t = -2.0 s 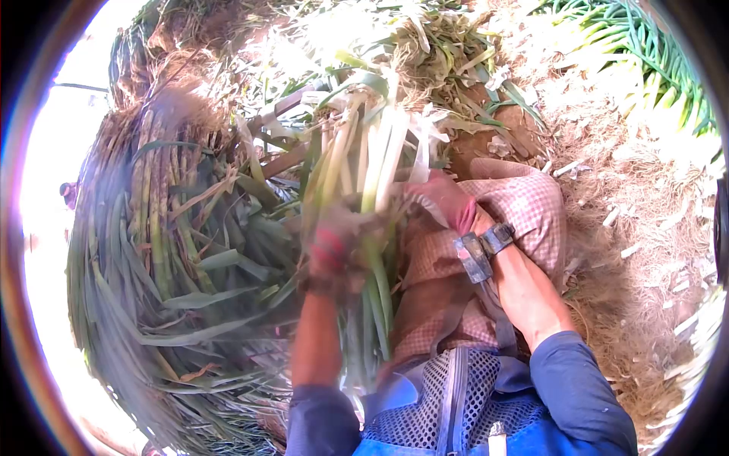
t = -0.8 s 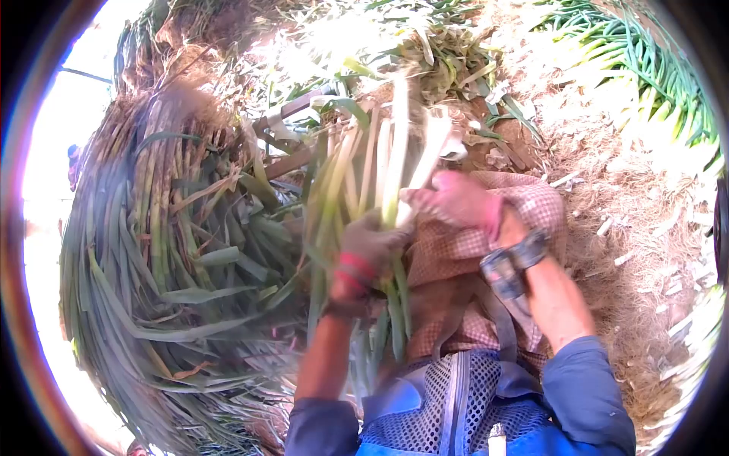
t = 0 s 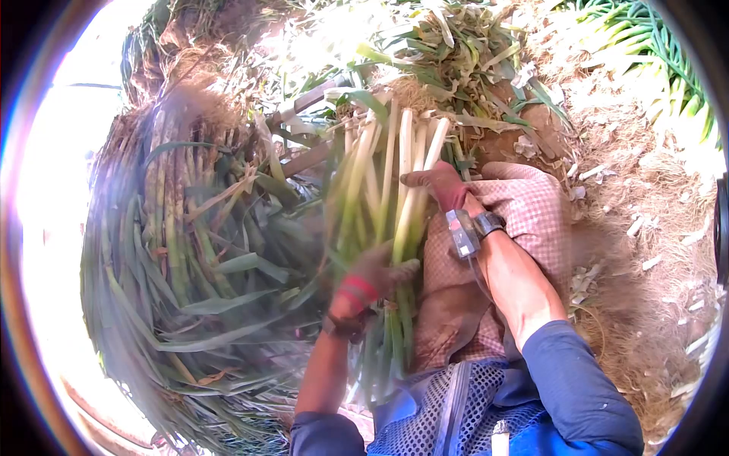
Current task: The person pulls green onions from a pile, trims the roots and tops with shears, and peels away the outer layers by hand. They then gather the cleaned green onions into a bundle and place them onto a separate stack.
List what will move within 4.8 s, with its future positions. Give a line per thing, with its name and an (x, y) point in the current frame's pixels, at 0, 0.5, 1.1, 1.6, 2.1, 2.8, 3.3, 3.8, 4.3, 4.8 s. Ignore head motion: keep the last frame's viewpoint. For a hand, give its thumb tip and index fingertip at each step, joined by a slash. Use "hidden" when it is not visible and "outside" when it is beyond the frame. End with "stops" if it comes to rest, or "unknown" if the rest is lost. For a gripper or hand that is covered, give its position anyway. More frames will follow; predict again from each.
bunch of green onions: (390, 228) (397, 229) (409, 235) (408, 241) (399, 242) (379, 243) (376, 247) (410, 275) (426, 327) (427, 246)
left hand: (415, 263)/(402, 244) (391, 209)/(384, 204) (362, 209)/(342, 199) (288, 207)/(293, 215) (337, 205)/(335, 207) (350, 224)/(352, 214) (360, 235)/(357, 217) (446, 302)/(390, 230) (468, 353)/(402, 268) (485, 286)/(419, 228)
right hand: (402, 170)/(405, 173) (412, 165)/(404, 168) (420, 166)/(403, 169) (425, 168)/(405, 169) (403, 171)/(393, 171) (390, 190)/(383, 195) (379, 242)/(373, 232) (434, 273)/(413, 252) (472, 324)/(456, 303) (529, 329)/(547, 290)

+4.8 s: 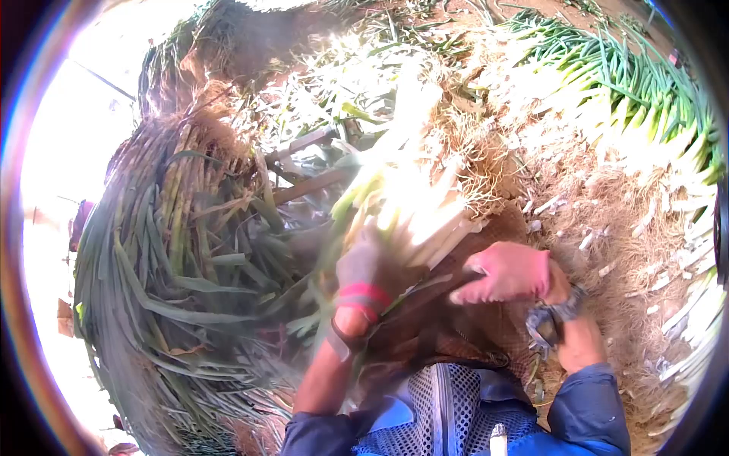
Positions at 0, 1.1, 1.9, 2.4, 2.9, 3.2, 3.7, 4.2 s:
bunch of green onions: (376, 234) (364, 259) (360, 271) (368, 261) (373, 252) (372, 250) (369, 251) (368, 243)
handful of long outer onion leaves: hidden hidden (318, 266) outside hidden hidden hidden hidden
left hand: (423, 267)/(371, 222) (411, 264)/(364, 228) (401, 271)/(368, 234) (408, 264)/(366, 233) (405, 268)/(364, 231) (402, 264)/(359, 224) (401, 263)/(357, 218) (400, 263)/(357, 215)
right hand: (460, 293)/(479, 271) outside (352, 199)/(352, 203) outside (412, 180)/(443, 165) (403, 177)/(419, 179) (410, 185)/(407, 167) (438, 123)/(446, 101)

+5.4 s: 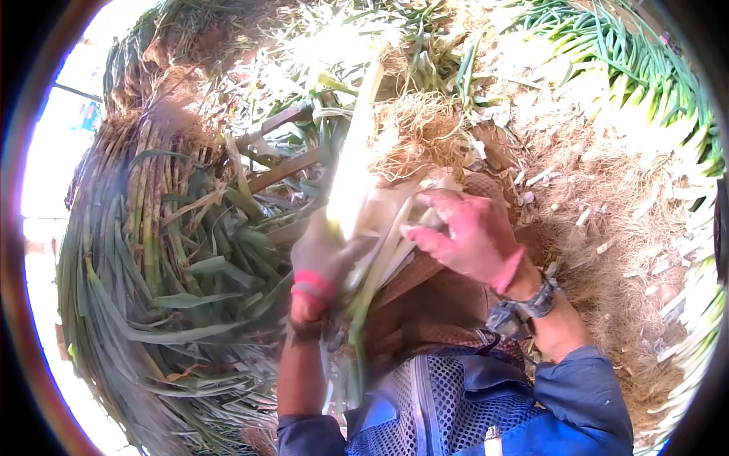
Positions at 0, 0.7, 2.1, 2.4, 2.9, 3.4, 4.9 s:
bunch of green onions: (355, 239) (340, 253) (344, 254) (348, 245) stops
left hand: (366, 235)/(334, 210) (363, 238)/(339, 212) (357, 233)/(338, 227) (361, 228)/(336, 227) (366, 226)/(336, 228) (361, 230)/(333, 214) (388, 249)/(320, 193)
right hand: (410, 226)/(419, 211) (395, 236)/(409, 237) (378, 156)/(396, 148) (489, 92)/(500, 91) (470, 111)/(476, 102) (488, 121)/(491, 119) (476, 173)/(464, 143)

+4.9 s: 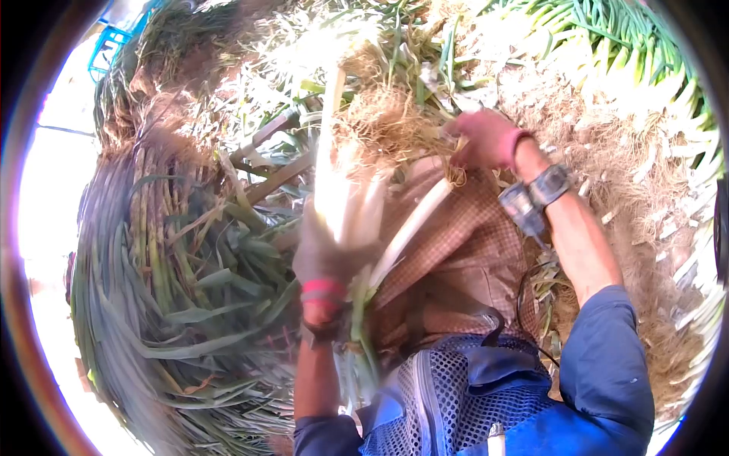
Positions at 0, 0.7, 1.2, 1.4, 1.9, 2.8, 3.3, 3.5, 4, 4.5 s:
bunch of green onions: (345, 245) (345, 243) (342, 245) (342, 247) (343, 250) (351, 251) (360, 242) (357, 240) (347, 242) (341, 250)
left hand: (380, 242)/(307, 195) (367, 235)/(311, 200) (362, 240)/(312, 206) (361, 242)/(313, 209) (362, 242)/(317, 210) (396, 263)/(311, 204) (404, 265)/(334, 206) (398, 264)/(333, 206) (393, 256)/(327, 207) (392, 252)/(340, 197)
right hand: (461, 155)/(446, 127) (463, 93)/(469, 88) (410, 121)/(417, 133) (397, 145)/(390, 141) (432, 80)/(432, 94) (415, 139)/(398, 124) (477, 164)/(464, 148) (489, 80)/(485, 72) (378, 101)/(355, 90) (349, 139)/(353, 133)

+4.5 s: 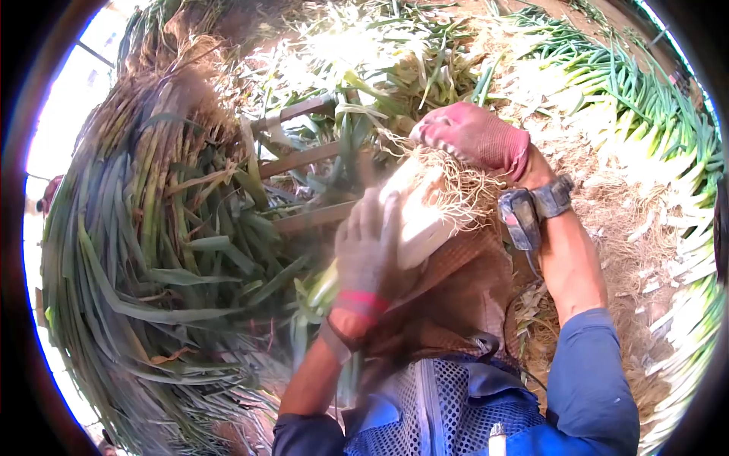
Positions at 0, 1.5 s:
bunch of green onions: (376, 242) (349, 278)
left hand: (419, 256)/(390, 190) (420, 260)/(430, 236)
right hand: (418, 137)/(416, 133) (418, 240)/(412, 194)

